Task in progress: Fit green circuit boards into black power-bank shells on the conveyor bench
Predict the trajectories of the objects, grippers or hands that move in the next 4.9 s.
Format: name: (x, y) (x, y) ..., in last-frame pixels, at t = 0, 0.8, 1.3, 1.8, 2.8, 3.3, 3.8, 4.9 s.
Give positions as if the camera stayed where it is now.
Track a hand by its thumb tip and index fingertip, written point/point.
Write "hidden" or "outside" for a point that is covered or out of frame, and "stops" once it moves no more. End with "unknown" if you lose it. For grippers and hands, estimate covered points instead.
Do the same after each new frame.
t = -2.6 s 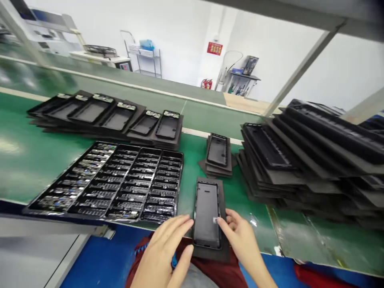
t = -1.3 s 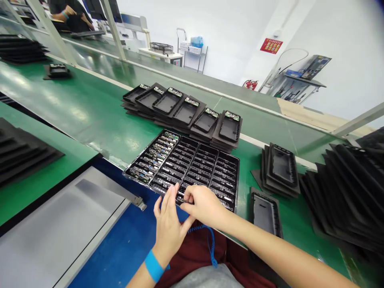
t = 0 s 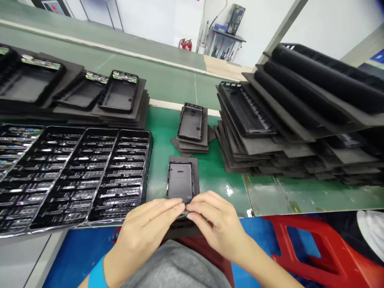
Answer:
black power-bank shell: (180, 186) (180, 186) (182, 199) (189, 222) (186, 235) (185, 242) (182, 243) hidden
green circuit board: (185, 211) (188, 189) (193, 177) (189, 182) (186, 189) (180, 185) (178, 186) (172, 181)
left hand: (172, 213)/(186, 208) (178, 189)/(175, 174) (174, 179)/(173, 178) (182, 192)/(185, 178) (175, 207)/(188, 198) (170, 209)/(190, 195) (167, 213)/(191, 196) unknown
right hand: (191, 213)/(183, 214) (198, 194)/(190, 190) (201, 183)/(196, 177) (197, 190)/(191, 183) (200, 196)/(190, 200) (194, 192)/(187, 205) (190, 195)/(183, 205) (186, 190)/(179, 200)

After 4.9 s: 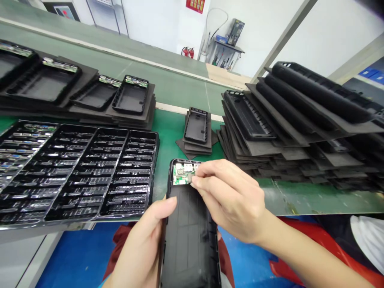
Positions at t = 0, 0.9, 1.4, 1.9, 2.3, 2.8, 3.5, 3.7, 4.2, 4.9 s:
black power-bank shell: hidden (193, 227) (191, 219) (188, 227) (185, 234) (183, 227) (189, 227) (187, 226) (190, 230) (189, 234)
green circuit board: (188, 174) (187, 170) (188, 173) (186, 177) (185, 182) (184, 178) (184, 182) (181, 181) (181, 185) (176, 197)
right hand: (201, 182)/(194, 191) (205, 177)/(194, 189) (206, 178)/(194, 191) (202, 187)/(185, 189) (202, 203)/(184, 193) (211, 190)/(211, 179) (199, 182)/(203, 186) (197, 181)/(200, 185) (199, 185)/(197, 187) (194, 193)/(197, 195)

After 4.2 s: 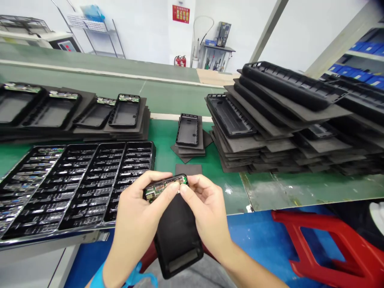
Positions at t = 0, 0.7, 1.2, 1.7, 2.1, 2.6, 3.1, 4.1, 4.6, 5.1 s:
black power-bank shell: (174, 226) (171, 228) (179, 227) (194, 224) (199, 203) (194, 215) (186, 236) (167, 217) (87, 191) (76, 109)
green circuit board: (166, 187) (159, 197) (173, 188) (189, 185) (196, 176) (190, 179) (177, 186) (163, 181) (89, 148) (83, 91)
dark foam sheet: (189, 170) (189, 170) (189, 170) (189, 170) (193, 210) (194, 219) (188, 232) (161, 213) (75, 190) (73, 114)
left hand: (178, 183)/(172, 179) (172, 191)/(166, 187) (175, 195)/(162, 174) (177, 196)/(172, 179) (186, 190)/(180, 178) (190, 195)/(183, 185) (176, 209)/(166, 193) (152, 206)/(148, 188) (56, 192)/(72, 169) (65, 97)/(74, 100)
right hand: (180, 185)/(180, 187) (177, 193)/(180, 194) (181, 185)/(183, 187) (196, 188)/(196, 184) (204, 174)/(202, 175) (202, 182)/(201, 180) (197, 191)/(196, 184) (162, 183)/(164, 177) (52, 180)/(84, 163) (87, 150)/(101, 136)

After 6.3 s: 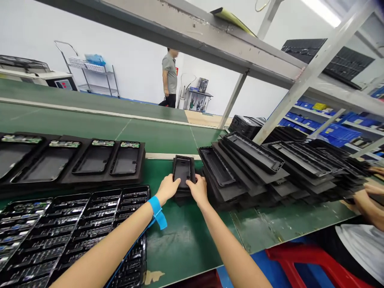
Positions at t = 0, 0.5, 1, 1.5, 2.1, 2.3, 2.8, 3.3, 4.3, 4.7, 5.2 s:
black power-bank shell: (183, 172) (183, 227) (178, 251) (170, 233) (170, 233) (170, 233) (170, 233) (170, 233) (183, 248) (192, 269) (196, 277)
dark foam sheet: (184, 175) (187, 227) (182, 250) (181, 214) stops
green circuit board: hidden hidden hidden hidden hidden outside outside (159, 284) (189, 225) (188, 228) (190, 236)
left hand: (182, 176)/(179, 174) (179, 239)/(176, 225) outside/(123, 275) outside outside outside outside outside/(147, 287) (172, 231)/(171, 230) (180, 239)/(181, 230) (179, 247)/(189, 230)
right hand: (190, 175)/(193, 172) (192, 230)/(193, 216) (185, 251)/(192, 233) (50, 285)/(50, 281) outside outside outside/(5, 266) outside/(163, 271) (198, 229)/(195, 229) (197, 232)/(194, 232) (197, 239)/(191, 237)

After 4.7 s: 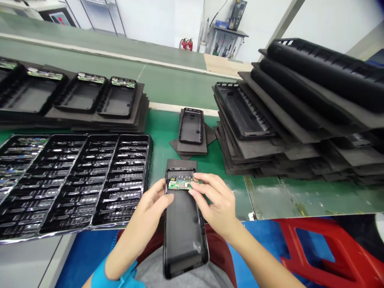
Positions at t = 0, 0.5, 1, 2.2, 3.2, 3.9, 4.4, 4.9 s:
black power-bank shell: (183, 222) (184, 232) (179, 239) (172, 252) hidden (171, 250) (167, 253) (161, 259)
green circuit board: (182, 183) (182, 192) (179, 193) (166, 196) (162, 192) (160, 192) (154, 191) (158, 193)
left hand: (172, 193)/(176, 184) (169, 200)/(184, 185) (169, 200)/(183, 197) (161, 204)/(182, 209) unknown
right hand: (193, 189)/(188, 188) (190, 197)/(184, 193) (186, 199)/(184, 202) (178, 200)/(175, 204) (171, 202)/(164, 198) (173, 197)/(165, 209) (163, 197)/(161, 209) (171, 203)/(164, 214)

